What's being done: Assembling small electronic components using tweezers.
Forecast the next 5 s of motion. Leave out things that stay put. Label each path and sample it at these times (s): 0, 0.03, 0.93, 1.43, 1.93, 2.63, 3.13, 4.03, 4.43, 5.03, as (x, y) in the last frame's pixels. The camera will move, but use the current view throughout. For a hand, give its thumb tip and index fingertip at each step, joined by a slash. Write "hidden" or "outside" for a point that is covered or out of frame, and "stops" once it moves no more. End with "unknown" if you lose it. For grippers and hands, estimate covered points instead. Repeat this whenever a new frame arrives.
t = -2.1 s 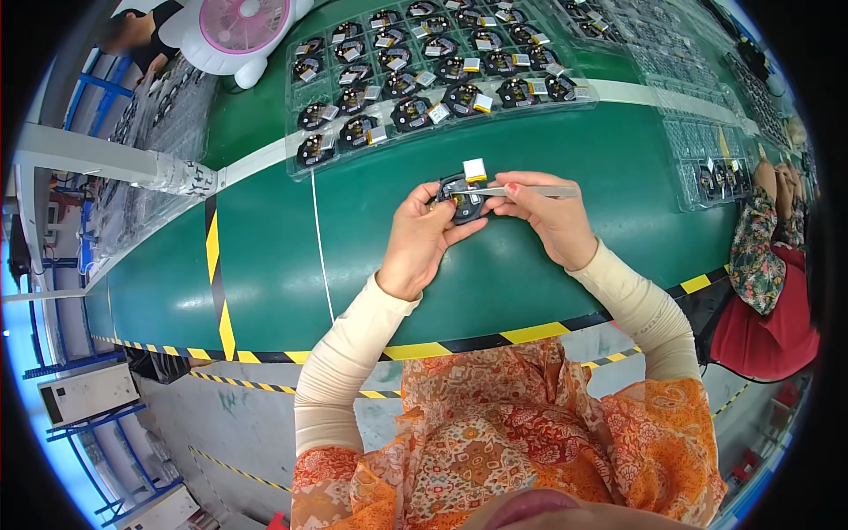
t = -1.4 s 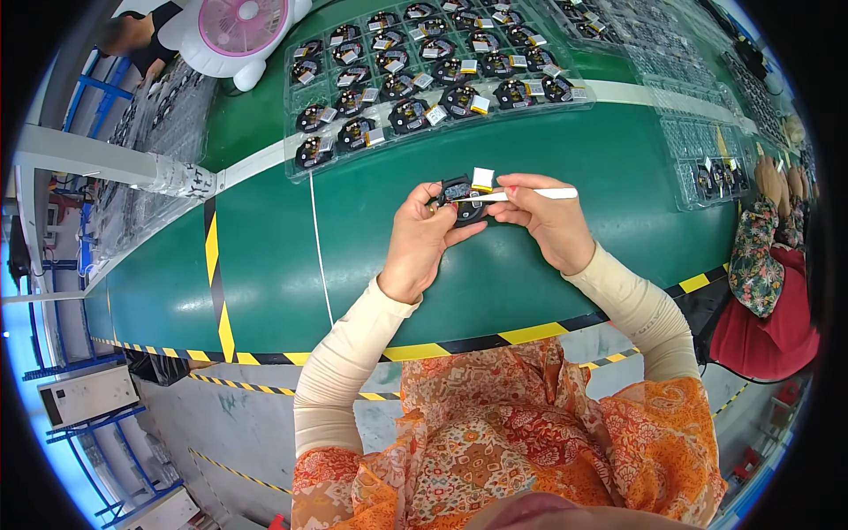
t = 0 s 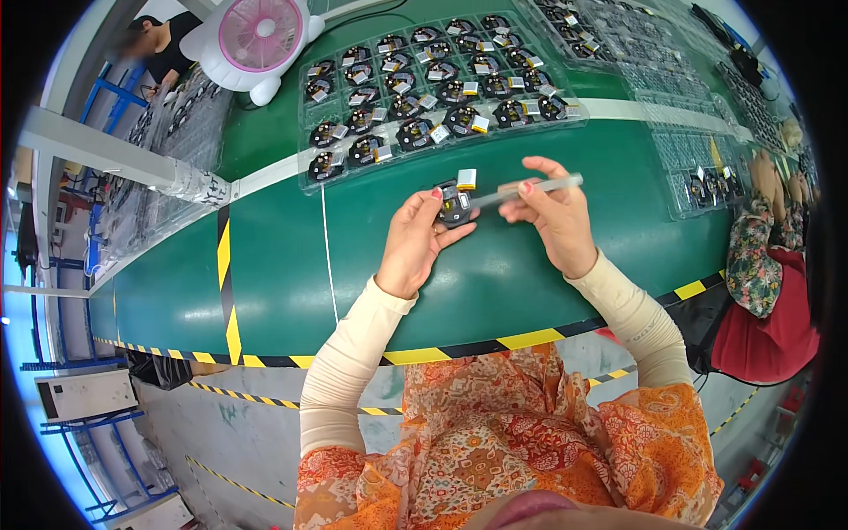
metal tweezers: (526, 191) (523, 199) (491, 254) (506, 249) (497, 254) (511, 243) (497, 181) (495, 191) (492, 202) (499, 203)
round black module with battery: (453, 205) (454, 204) (441, 207) (368, 209) (321, 113) stops
round black module with battery: (363, 97) (363, 97) (363, 97) (363, 97) (363, 97) (355, 86) (474, 196) (466, 215) stops
left hand: (441, 196)/(451, 193) (439, 194)/(450, 193) (431, 186)/(434, 180) (388, 210)/(366, 183) (326, 114)/(318, 113) (351, 82)/(347, 84) (458, 204)/(459, 172) (455, 207)/(447, 199) (457, 210)/(451, 208) (456, 215)/(451, 215)
right hand: (525, 186)/(515, 169) (531, 184)/(522, 165) (481, 245)/(477, 257) (500, 244)/(492, 253) (494, 251)/(483, 258) (499, 241)/(484, 247) (481, 195)/(468, 182) (483, 206)/(470, 195) (480, 215)/(471, 202) (485, 217)/(473, 203)

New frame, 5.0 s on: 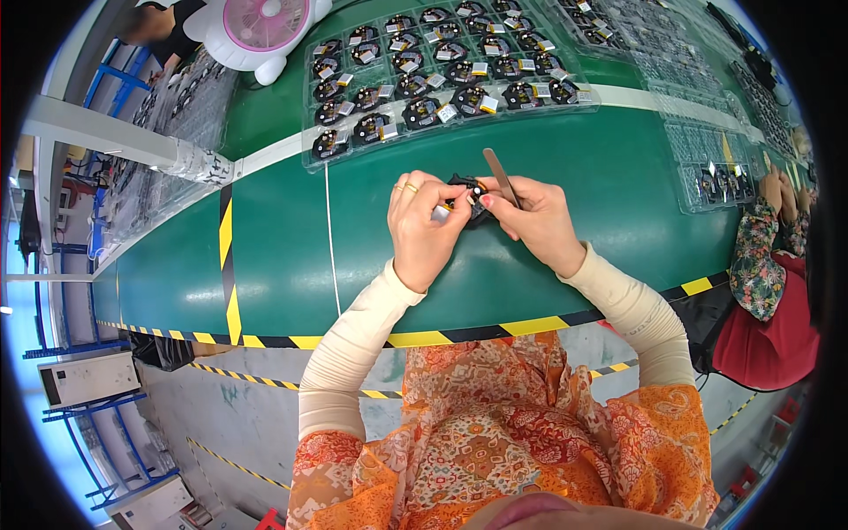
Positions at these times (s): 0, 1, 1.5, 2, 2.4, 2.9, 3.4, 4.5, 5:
metal tweezers: (505, 185) (501, 196) (498, 191) (530, 179) (556, 171) (530, 178) (522, 193) (523, 190) (525, 177)
left hand: (461, 197)/(455, 196) (468, 204)/(466, 180) (455, 191)/(461, 159) (462, 195)/(469, 166) (454, 186)/(464, 165) (462, 190)/(475, 175) stops
right hand: (490, 199)/(479, 185) (491, 208)/(474, 186) (484, 228)/(474, 198) (500, 199)/(498, 184) (558, 142)/(530, 146) (510, 178)/(500, 163) (504, 185)/(494, 167) (505, 185)/(495, 179) (512, 176)/(500, 165)

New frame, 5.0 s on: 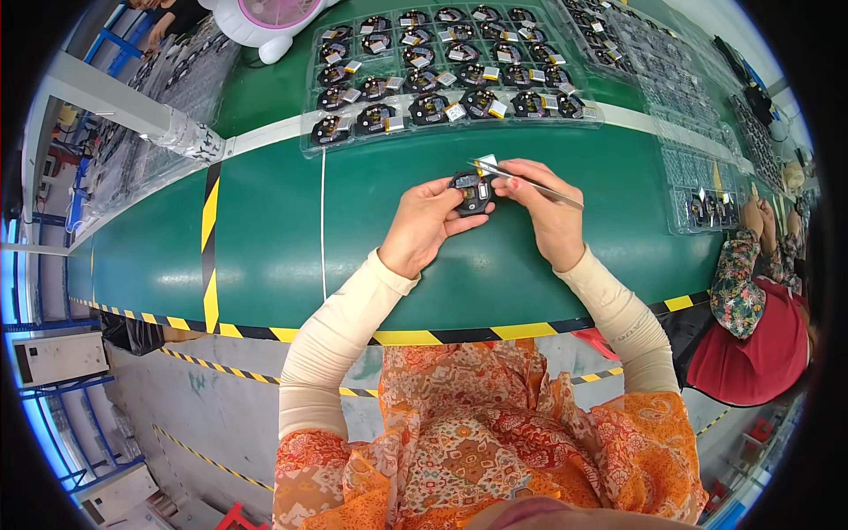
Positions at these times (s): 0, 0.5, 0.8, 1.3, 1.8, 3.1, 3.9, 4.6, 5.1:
metal tweezers: (529, 184) (519, 208) (519, 207) (520, 189) (523, 191) (528, 187) (484, 237) (508, 220) (508, 216)
round black module with battery: (472, 192) (466, 191) (468, 192) (471, 192) (474, 194) (479, 196) (472, 184) (451, 214) (417, 172)
left hand: (462, 189)/(478, 182) (460, 189)/(474, 180) (461, 190)/(475, 181) (463, 189)/(478, 180) (466, 191)/(477, 179) (472, 196)/(485, 182) (453, 174)/(475, 176) (460, 216)/(449, 178) (420, 193)/(417, 155)
right hand: (516, 182)/(505, 170) (506, 205)/(497, 192) (506, 205)/(494, 192) (519, 184)/(502, 177) (520, 185)/(507, 175) (522, 180)/(509, 174) (478, 234)/(467, 240) (505, 212)/(492, 222) (504, 206)/(492, 218)

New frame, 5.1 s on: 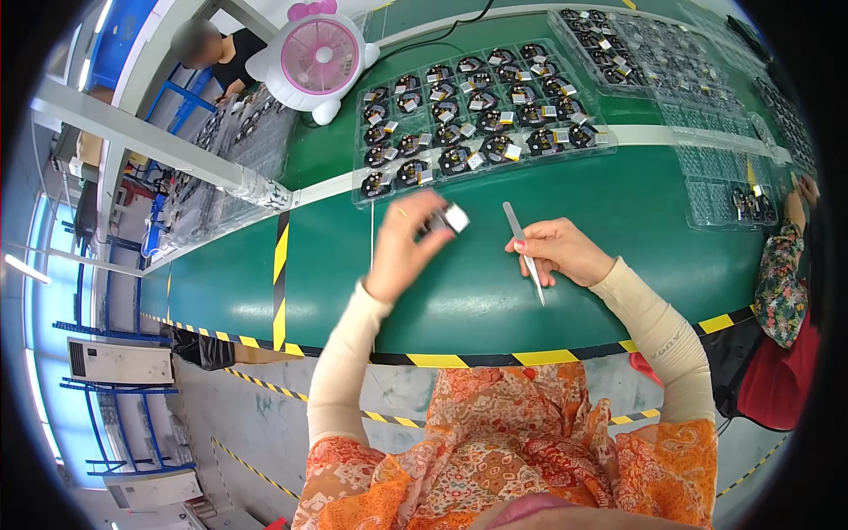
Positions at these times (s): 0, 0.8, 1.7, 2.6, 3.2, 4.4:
metal tweezers: (525, 252) (519, 250) (588, 171) (539, 227) stops
round black module with battery: (439, 220) (413, 120) stops
round black module with battery: (445, 110) (445, 110) (491, 134) (506, 237) (505, 239) (508, 249)
left hand: (449, 236)/(442, 204) (406, 129)/(416, 117) (478, 136)/(482, 119) (502, 230)/(496, 225) (500, 232)/(496, 229) (500, 241)/(498, 219)
right hand: (520, 243)/(512, 254) (515, 246)/(506, 254) (572, 174)/(557, 168) (520, 237)/(512, 228) stops

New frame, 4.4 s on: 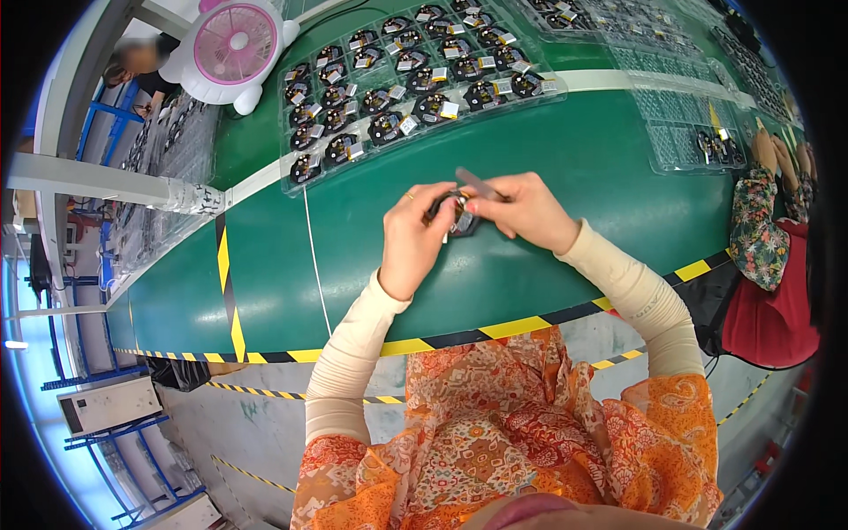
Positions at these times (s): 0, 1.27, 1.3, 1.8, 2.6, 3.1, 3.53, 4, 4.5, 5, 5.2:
metal tweezers: (492, 193) (549, 168) (547, 167) (500, 186) (496, 199) (497, 196) (488, 208) (496, 193) (497, 185) stops
round black module with battery: (458, 215) (452, 196) (451, 196) (451, 197) (448, 195) (450, 196) (448, 193) (452, 196) stops
right hand: (472, 202)/(463, 196) (543, 127)/(510, 152) (546, 127)/(512, 155) (489, 180)/(474, 179) (486, 204)/(472, 191) (486, 200)/(473, 189) (481, 213)/(471, 197) (489, 192)/(476, 186) (495, 176)/(480, 177) (496, 177)/(482, 170) (498, 178)/(484, 169)

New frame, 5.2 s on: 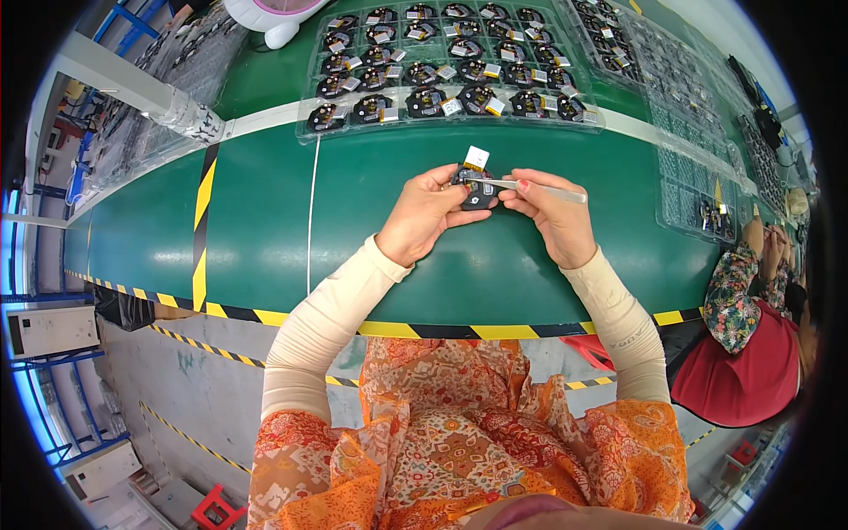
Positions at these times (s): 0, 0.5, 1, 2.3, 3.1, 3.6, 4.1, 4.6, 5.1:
metal tweezers: (527, 188) (529, 190) (530, 191) (486, 239) (484, 234) (480, 238) (478, 238) (526, 174) (526, 175)
round black module with battery: (476, 188) (477, 189) hidden (484, 189) (407, 105) (420, 51) hidden hidden hidden
round black module with battery: (466, 46) (466, 46) (466, 46) (466, 46) (466, 46) (466, 46) (466, 49) (454, 34) (508, 192)
right hand: (528, 184)/(513, 171) (527, 183)/(514, 174) (528, 185)/(515, 174) (480, 230)/(470, 238) (476, 228)/(482, 247) (473, 237)/(482, 256) (470, 237)/(472, 252) (518, 182)/(506, 176) (510, 180)/(501, 166)

